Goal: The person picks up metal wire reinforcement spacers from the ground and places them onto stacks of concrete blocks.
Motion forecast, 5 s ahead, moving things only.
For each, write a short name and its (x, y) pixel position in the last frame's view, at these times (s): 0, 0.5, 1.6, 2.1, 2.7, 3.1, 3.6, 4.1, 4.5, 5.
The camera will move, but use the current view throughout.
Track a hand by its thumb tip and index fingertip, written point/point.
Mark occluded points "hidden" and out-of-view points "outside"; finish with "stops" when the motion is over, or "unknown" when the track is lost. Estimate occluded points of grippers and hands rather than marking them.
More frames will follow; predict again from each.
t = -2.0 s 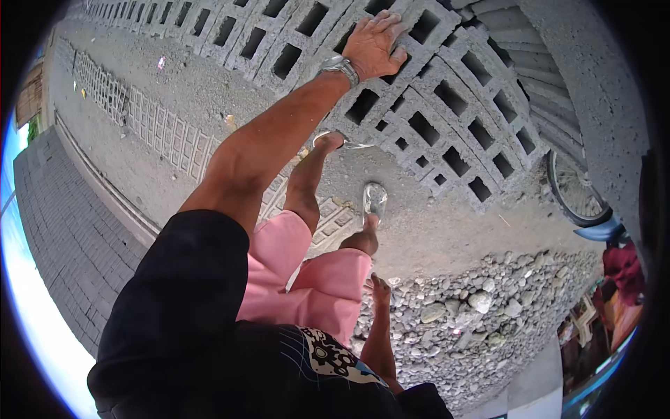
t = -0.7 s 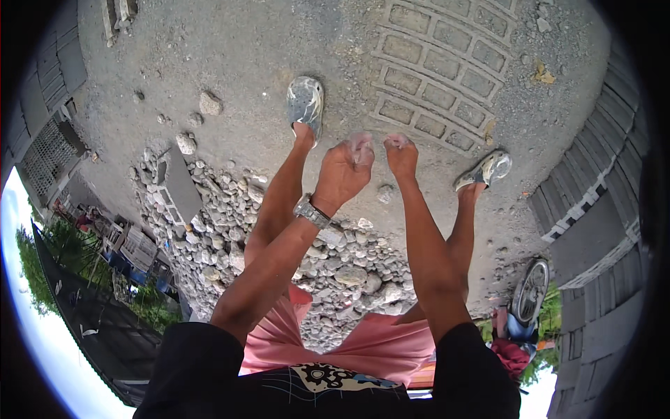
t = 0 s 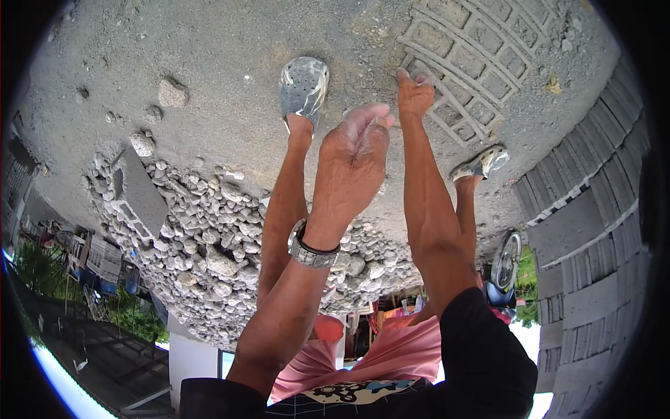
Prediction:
bunch of cement-coated metal spacers: (444, 107) (455, 94) (452, 90) (457, 85) (416, 63) (186, 16) (191, 17) (226, 18) outside hidden
left hand: (381, 131)/(384, 116) (389, 114)/(392, 102) (378, 95)/(384, 86) (385, 90)/(390, 83) (452, 125)/(434, 138) (117, 96)/(200, 28) (132, 54)/(212, 18) (203, 35)/(242, 28) (121, 40)/(187, 3) unknown
right hand: (398, 77)/(408, 86) (414, 47)/(426, 62) (405, 35)/(416, 50) (413, 28)/(421, 42) (431, 159)/(439, 139) (423, 1)/(423, 6) outside outside (161, 80)/(186, 20) outside

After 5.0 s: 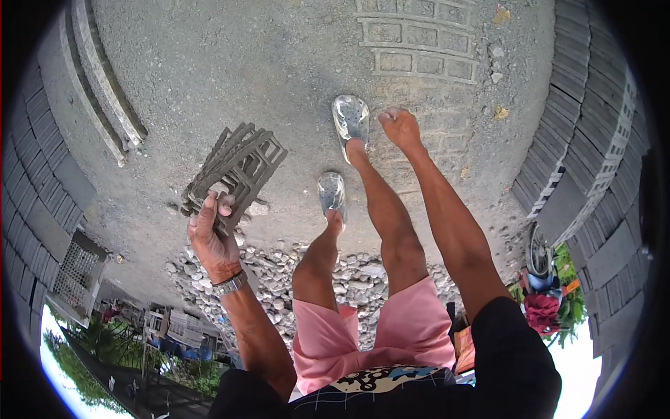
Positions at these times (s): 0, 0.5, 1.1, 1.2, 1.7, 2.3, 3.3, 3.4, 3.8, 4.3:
bunch of cement-coated metal spacers: (237, 171) (249, 44) (255, 30) (248, 29) (248, 19) (243, 16) (241, 12) (240, 14) (249, 11) (234, 12)
left hand: (210, 200)/(216, 191) (238, 69)/(244, 66) (272, 54)/(266, 51) (272, 55)/(266, 50) (270, 46)/(263, 39) (265, 35)/(258, 32) (258, 28)/(256, 26) (258, 31)/(254, 29) (262, 32)/(257, 32) (248, 31)/(249, 33)
right hand: (379, 116)/(381, 114) (376, 70)/(383, 69) (371, 38)/(387, 44) (364, 32)/(381, 38) (361, 13)/(374, 19) (360, 10)/(374, 19) outside outside outside outside/(416, 4)

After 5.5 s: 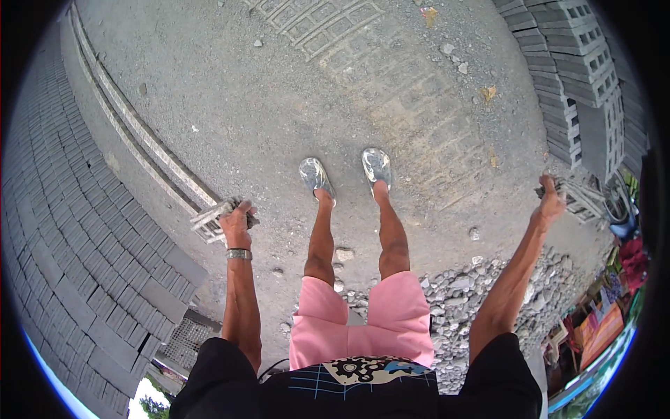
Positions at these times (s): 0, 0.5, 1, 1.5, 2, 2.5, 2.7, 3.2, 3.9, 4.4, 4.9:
bunch of cement-coated metal spacers: (218, 219) (266, 154) (217, 203) (286, 151) (240, 196) (270, 164) (203, 195) (390, 147) (414, 175) (416, 102) outside
left hand: (249, 203)/(247, 205) (233, 179)/(236, 173) (243, 187)/(240, 189) (249, 176)/(248, 172) (275, 183)/(271, 185) (235, 191)/(234, 185) (197, 197)/(197, 194) (376, 164)/(373, 161) (413, 210)/(411, 199) (452, 177)/(428, 153) (409, 48)/(387, 61)
right hand: (543, 174)/(544, 177) (522, 192)/(522, 193) (551, 181)/(552, 181) (523, 206)/(521, 204) (539, 185)/(540, 190) (535, 210)/(534, 218) (574, 221)/(572, 223) (385, 215)/(397, 211) (407, 211)/(415, 202) (438, 172)/(449, 163) (447, 53)/(422, 60)

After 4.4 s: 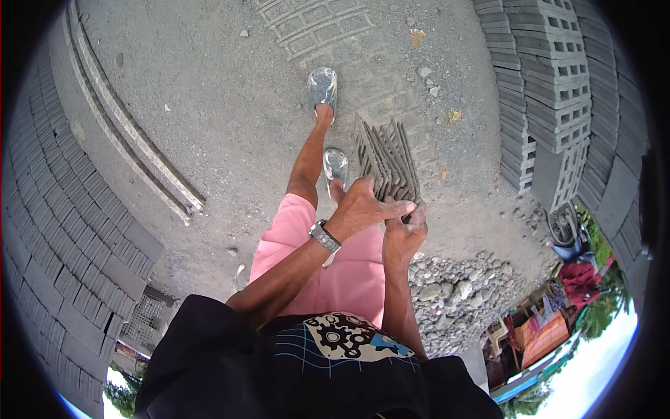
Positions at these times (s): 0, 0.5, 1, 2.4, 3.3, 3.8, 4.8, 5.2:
bunch of cement-coated metal spacers: (385, 162) (341, 67) (353, 16) outside stops
bunch of cement-coated metal spacers: (330, 37) (330, 37) (330, 37) (330, 37) (330, 37) (330, 37) (335, 25) (336, 24)
left hand: (401, 209)/(386, 185) (393, 124)/(371, 115) (429, 59)/(394, 54) outside outside (377, 45)/(373, 52) (258, 65)/(270, 64) unknown
right hand: (391, 205)/(401, 197) (422, 122)/(400, 114) (324, 58)/(313, 64) outside/(558, 0) outside outside (283, 38)/(292, 35) (284, 34)/(294, 29)

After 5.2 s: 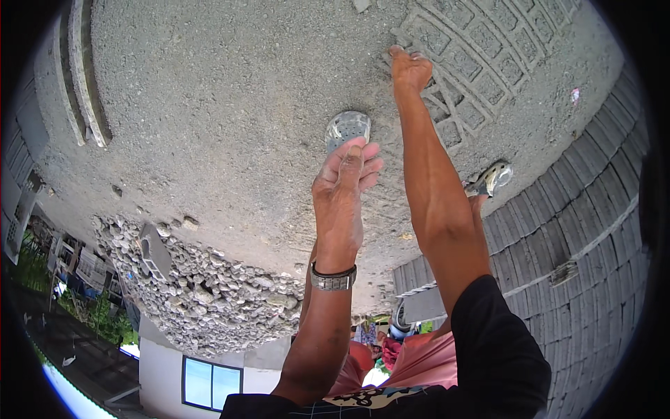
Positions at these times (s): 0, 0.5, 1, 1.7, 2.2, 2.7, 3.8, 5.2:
bunch of cement-coated metal spacers: (440, 107) (458, 84) (459, 93) (456, 140) outside hidden outside hidden
right hand: (392, 50)/(406, 60) (405, 20)/(413, 34) (414, 39)/(424, 52) (452, 251)/(467, 218) (505, 142)/(504, 138) (422, 17)/(420, 22) outside/(433, 8) unknown

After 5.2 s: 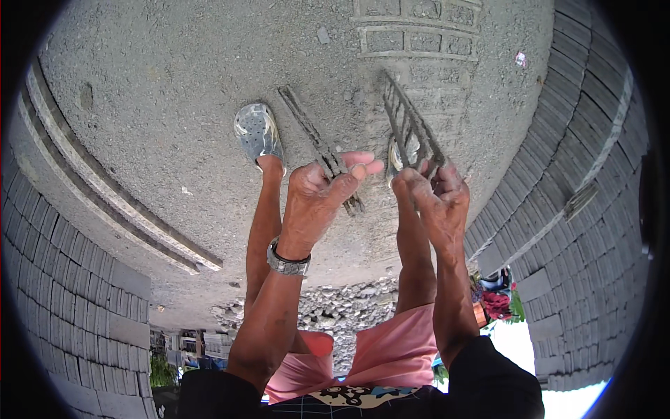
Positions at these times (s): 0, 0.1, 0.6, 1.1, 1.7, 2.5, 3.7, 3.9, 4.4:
bunch of cement-coated metal spacers: (318, 145) (324, 130) (258, 127) (257, 121) (268, 83) (239, 82) (263, 67) (253, 57) (262, 57)
small bunch of cement-coated metal spacers: (418, 43) (418, 43) (418, 43) (426, 44) (430, 24) outside (428, 5) outside (423, 15)
left hand: (363, 174)/(361, 160) (350, 177)/(350, 150) (311, 175)/(288, 165) (308, 177)/(297, 165) (326, 131)/(321, 110) (294, 112)/(290, 103) (326, 95)/(327, 102) (315, 80)/(322, 90) (332, 77)/(332, 78)
right hand: (402, 176)/(413, 175) (365, 193)/(379, 175) (330, 175)/(324, 151) (369, 42)/(380, 44) (363, 5)/(377, 13) outside outside outside (422, 49)/(421, 44)

